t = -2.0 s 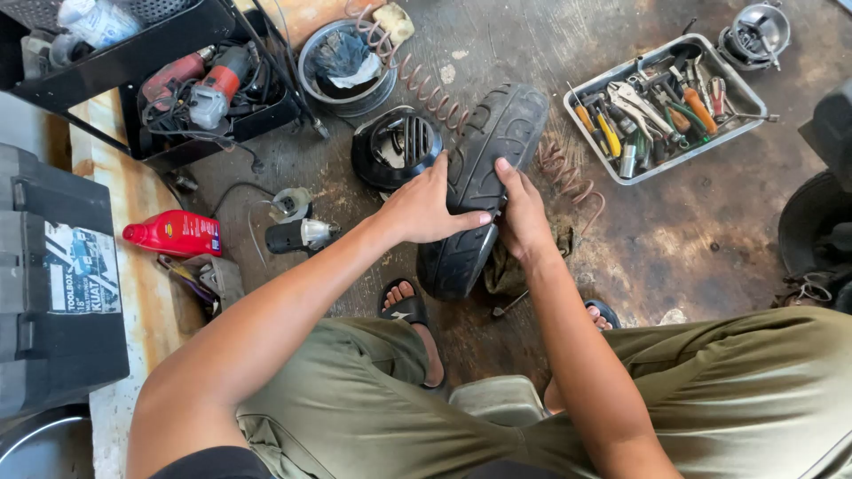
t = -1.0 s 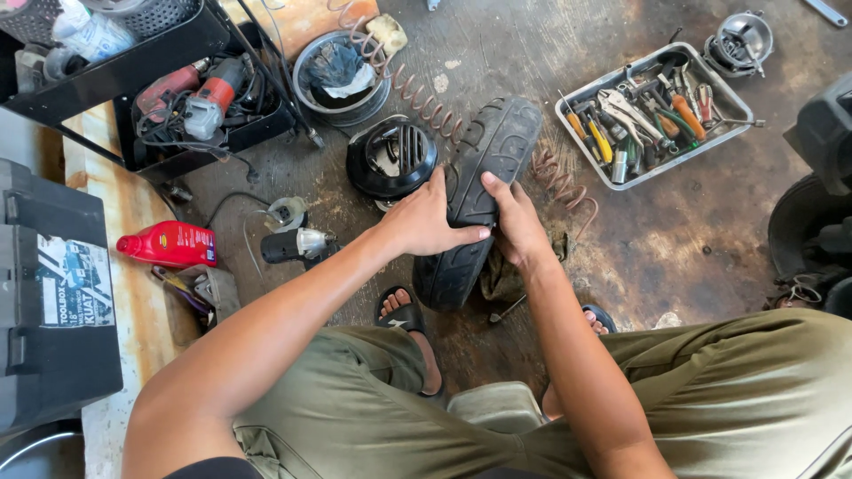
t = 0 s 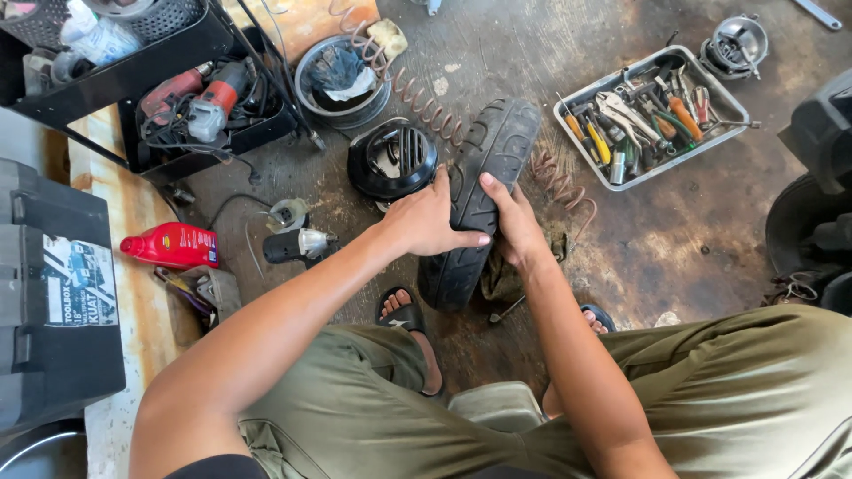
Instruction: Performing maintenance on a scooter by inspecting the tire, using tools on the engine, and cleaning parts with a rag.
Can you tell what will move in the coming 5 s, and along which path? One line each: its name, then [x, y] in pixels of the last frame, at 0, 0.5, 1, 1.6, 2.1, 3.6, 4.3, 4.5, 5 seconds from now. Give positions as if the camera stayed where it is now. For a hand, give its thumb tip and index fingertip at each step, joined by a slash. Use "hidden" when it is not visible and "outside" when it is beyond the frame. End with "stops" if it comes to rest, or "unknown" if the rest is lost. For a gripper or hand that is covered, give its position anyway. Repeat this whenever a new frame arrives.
scooter wheel with black tire: [478, 201] [479, 202] [482, 193] outside outside outside stops
left hand: [483, 238]/[439, 172] [484, 237]/[440, 171] [499, 217]/[458, 160] outside outside outside outside outside outside
right hand: [487, 174]/[492, 174] [485, 177]/[493, 176] [495, 163]/[498, 165] outside outside outside outside outside outside

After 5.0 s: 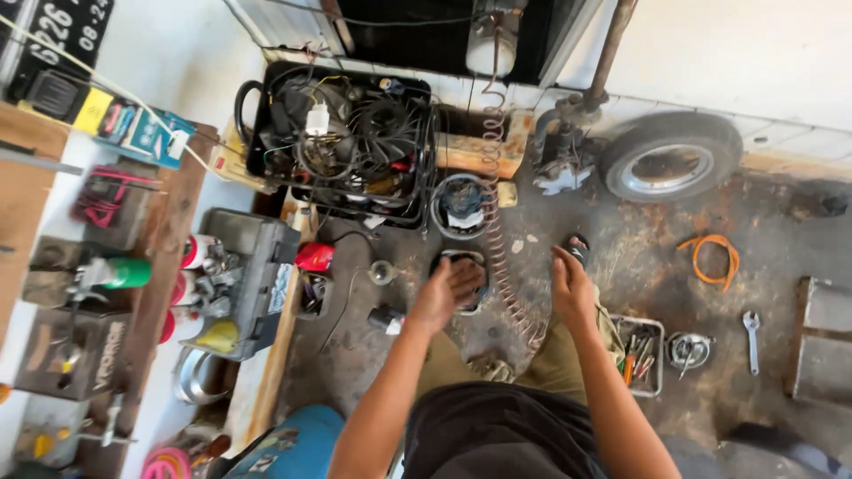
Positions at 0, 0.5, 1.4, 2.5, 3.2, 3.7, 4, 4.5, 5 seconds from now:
coiled pink air hose: [498, 259] [498, 259] [512, 330] [527, 311] [485, 217] [492, 155] [507, 206] [492, 191] [490, 228]
metal tire inflator nozzle: [465, 399] [465, 399] [484, 404] hidden [451, 240] [459, 258] [511, 233] [506, 232] [474, 259]
olive green rag: [493, 369] [493, 369] [488, 379] [478, 385] [478, 385] hidden hidden hidden hidden
left hand: [442, 256]/[467, 260] [349, 380]/[361, 379] [476, 396]/[477, 380] [425, 360]/[438, 357] [354, 290]/[374, 241] [393, 234]/[418, 220] [439, 202]/[466, 192] [441, 194]/[470, 191] [415, 228]/[441, 224]
right hand: [557, 265]/[554, 249] [577, 347]/[567, 339] [482, 415]/[476, 407] [576, 383]/[565, 371] [480, 286]/[481, 255] [490, 289]/[486, 274] [531, 253]/[526, 240] [526, 258]/[519, 239] [496, 281]/[497, 274]

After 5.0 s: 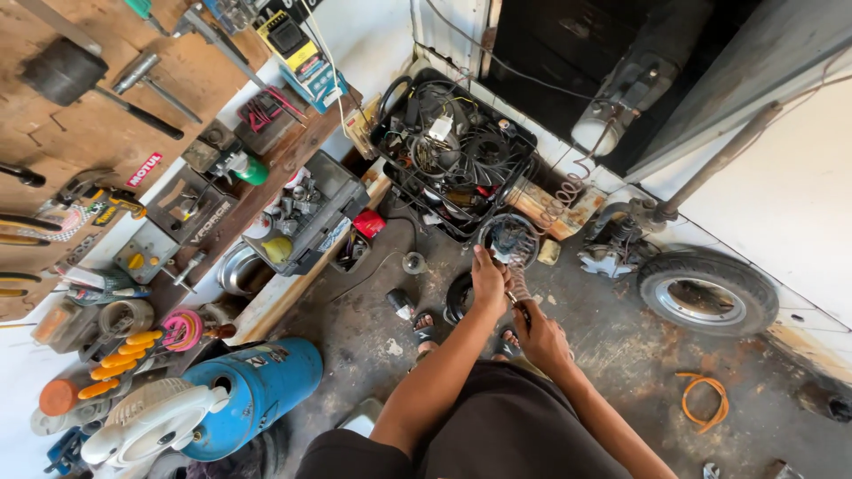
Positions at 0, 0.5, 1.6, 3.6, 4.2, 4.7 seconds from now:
coiled pink air hose: [522, 273] [535, 254] [574, 221] hidden [480, 160] [499, 166]
metal tire inflator nozzle: [506, 290] [494, 288] [497, 249] [367, 37] [375, 91] [391, 104]
left hand: [475, 248]/[495, 254] [460, 244]/[479, 250] [483, 230]/[497, 236] [365, 20]/[379, 29] [350, 68]/[367, 79] [379, 90]/[393, 101]
right hand: [514, 313]/[516, 310] [499, 310]/[501, 302] [526, 273]/[528, 254] outside [513, 4]/outside outside

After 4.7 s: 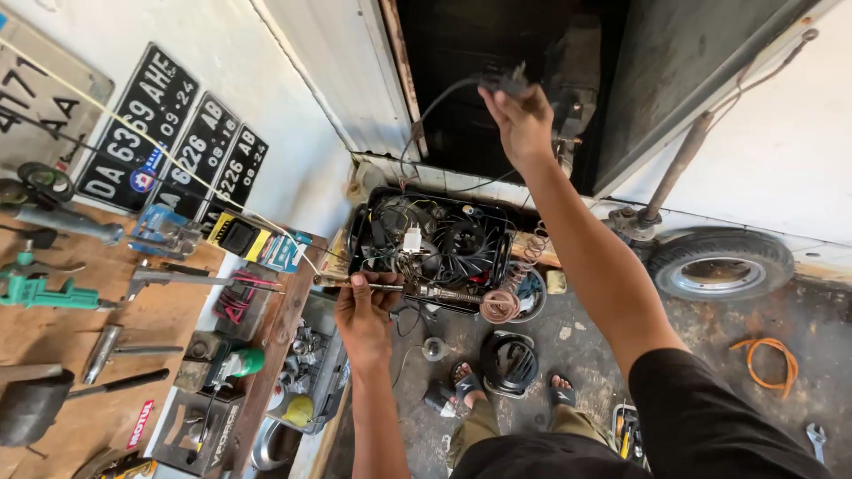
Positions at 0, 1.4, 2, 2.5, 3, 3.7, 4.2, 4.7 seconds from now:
coiled pink air hose: [503, 301] [546, 279] [574, 233] [574, 221] [553, 262] [543, 333] [544, 328] [541, 339]
metal tire inflator nozzle: [373, 285] [441, 303] [512, 261] [528, 256] [537, 285] [520, 329] [519, 345] [462, 303]
black power plug with cord: [506, 82] [584, 187] [611, 110] hidden hidden hidden hidden hidden
left hand: [356, 279]/[373, 280] [431, 301]/[445, 300] [509, 257]/[519, 257] [526, 251]/[533, 256] [533, 274]/[536, 280] [507, 288]/[511, 295] [502, 307]/[506, 315] [442, 279]/[445, 279]
right hand: [503, 95]/[522, 103] [580, 188]/[576, 191] [604, 107]/[605, 107] [575, 159]/[570, 154] [560, 307]/[555, 291] [529, 354]/[539, 353] [524, 374]/[528, 372] [564, 375]/[565, 373]

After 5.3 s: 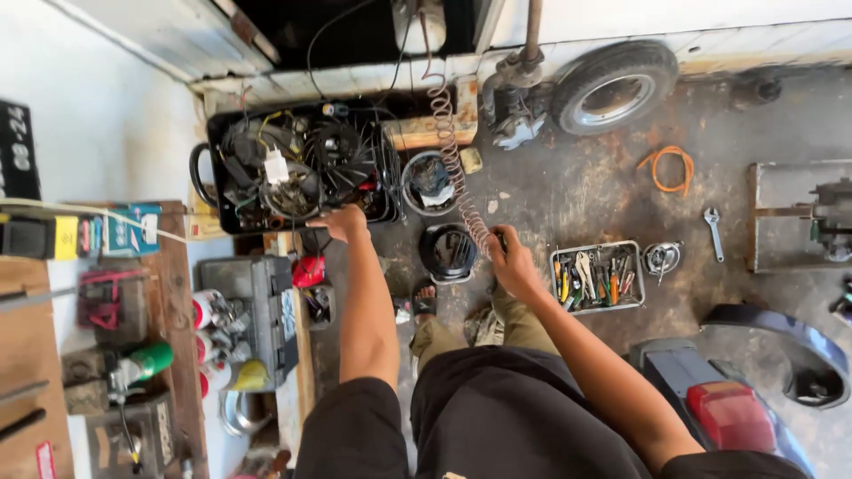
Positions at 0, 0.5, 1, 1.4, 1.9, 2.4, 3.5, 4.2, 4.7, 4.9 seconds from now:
coiled pink air hose: [463, 206] [431, 246] [363, 312] [280, 402] [318, 370] [320, 358] [501, 293] [495, 289] [514, 298] [518, 307]
green air blow gun: hidden hidden outside outside outside outside [443, 239] [470, 261] [461, 271] [479, 279]
left hand: [341, 205]/[309, 221] [394, 224]/[398, 220] [223, 285]/[233, 277] outside outside outside [453, 233]/[449, 231] [461, 224]/[463, 224] [445, 241]/[447, 235] [469, 249]/[470, 244]
right hand: [489, 237]/[489, 231] [440, 221]/[440, 207] [261, 309]/[256, 291] [148, 380]/[141, 357] [197, 341]/[193, 321] [213, 337]/[213, 313] [458, 310]/[471, 292] [463, 320]/[473, 306] [458, 325]/[470, 311] [470, 320]/[504, 297]

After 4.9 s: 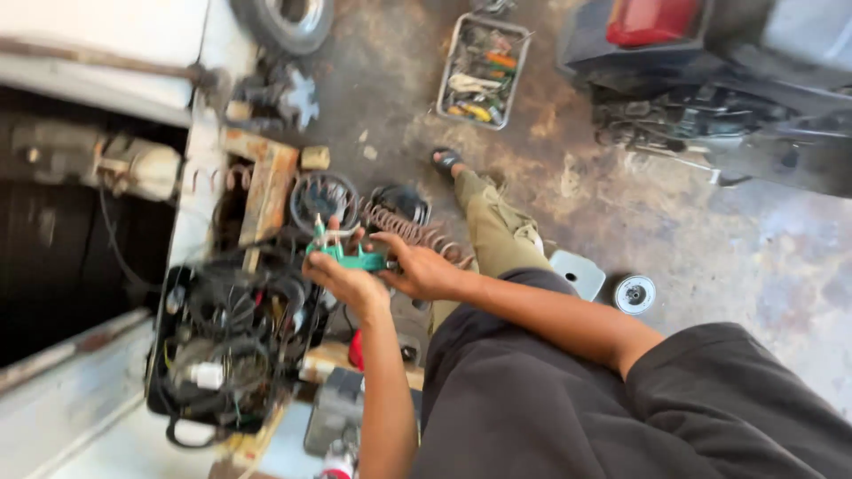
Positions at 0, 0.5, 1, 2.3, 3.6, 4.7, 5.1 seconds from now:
coiled pink air hose: [393, 224] [376, 199] [533, 175] [565, 167] [660, 199] [621, 227] [649, 221]
green air blow gun: [343, 255] [432, 216] [805, 151] [760, 153] [845, 182] [737, 247] [783, 240]
left hand: [310, 254]/[310, 248] [432, 230]/[419, 217] [556, 247]/[557, 213] [610, 225]/[599, 219] [714, 242]/[703, 238] [620, 202]/[599, 198] [785, 136]/[786, 125]
right hand: [383, 276]/[377, 234] [441, 243]/[439, 192] [784, 148]/[734, 173] [738, 163]/[732, 161] [820, 187]/[839, 186] [729, 244]/[717, 246] [769, 233]/[752, 232]

